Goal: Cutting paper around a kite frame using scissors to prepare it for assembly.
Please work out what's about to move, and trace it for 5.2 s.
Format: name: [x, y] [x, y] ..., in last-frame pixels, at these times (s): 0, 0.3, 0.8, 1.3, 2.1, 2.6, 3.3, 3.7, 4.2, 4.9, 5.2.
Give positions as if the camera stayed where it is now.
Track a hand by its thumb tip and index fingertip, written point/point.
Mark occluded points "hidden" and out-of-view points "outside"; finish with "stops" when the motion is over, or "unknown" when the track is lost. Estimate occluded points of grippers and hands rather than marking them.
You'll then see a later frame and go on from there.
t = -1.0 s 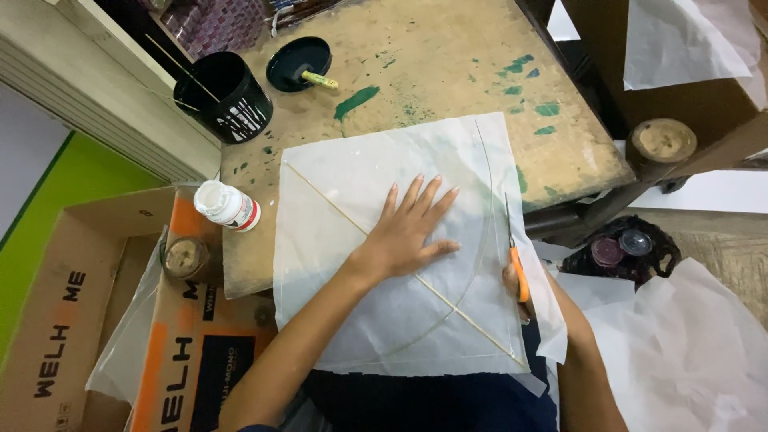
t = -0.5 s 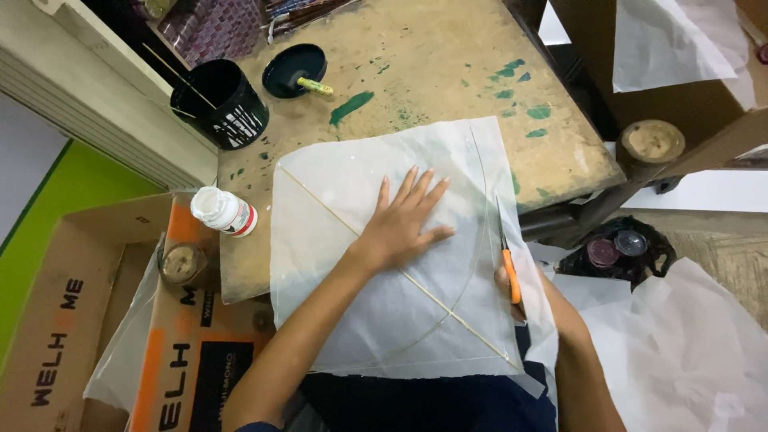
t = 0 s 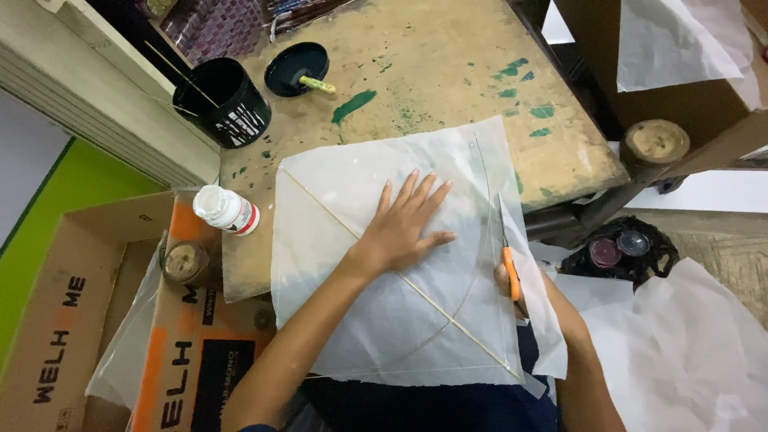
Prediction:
white paper kite with bamboo frame: [396, 258] [396, 261] [397, 264] [395, 267] [394, 272] [395, 275] [394, 277] [393, 276] [394, 279] [389, 268] [394, 274]
left hand: [458, 235]/[451, 184] [456, 233]/[448, 183] [453, 227]/[442, 179] [449, 232]/[441, 185] [449, 241]/[443, 191] [452, 250]/[445, 197] [446, 241]/[440, 192] [446, 245]/[440, 195] [444, 250]/[440, 199] [436, 224]/[429, 188] [429, 224]/[424, 196]
right hand: [494, 270]/[490, 278] [499, 264]/[495, 273] [497, 268]/[497, 277] [494, 266]/[496, 277] [491, 265]/[499, 282] [492, 269]/[502, 285] [493, 268]/[505, 283] [494, 261]/[505, 279] [495, 263]/[507, 279] [500, 253]/[509, 279] [494, 257]/[506, 279]

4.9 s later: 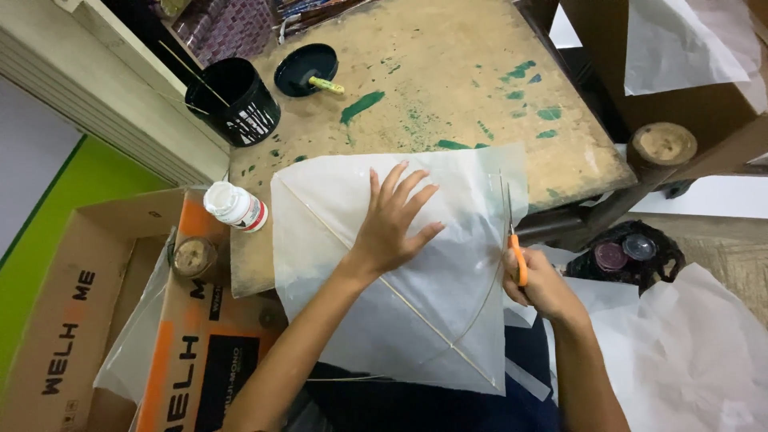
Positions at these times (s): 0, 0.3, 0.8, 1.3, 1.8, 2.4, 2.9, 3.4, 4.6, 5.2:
orange-handled scissors: [514, 240] [513, 241] [513, 239] [513, 239] [512, 238] [514, 237] [515, 236] [518, 237] [520, 230] [539, 240]
white paper kite with bamboo frame: [396, 265] [402, 272] [402, 283] [401, 284] stops
left hand: [443, 223]/[437, 187] [437, 223]/[432, 195] [443, 228]/[431, 182] [443, 228]/[431, 185] [442, 230]/[431, 187] [444, 238]/[435, 193] [444, 243]/[436, 199] [446, 251]/[439, 205] [450, 256]/[445, 211] [450, 245]/[443, 201]
right hand: [506, 253]/[515, 279] [501, 257]/[512, 279] [502, 256]/[512, 275] [503, 255]/[512, 272] [503, 261]/[511, 277] [507, 255]/[514, 271] [503, 256]/[518, 274] [511, 257]/[520, 281] [514, 241]/[531, 269] [519, 254]/[544, 296]

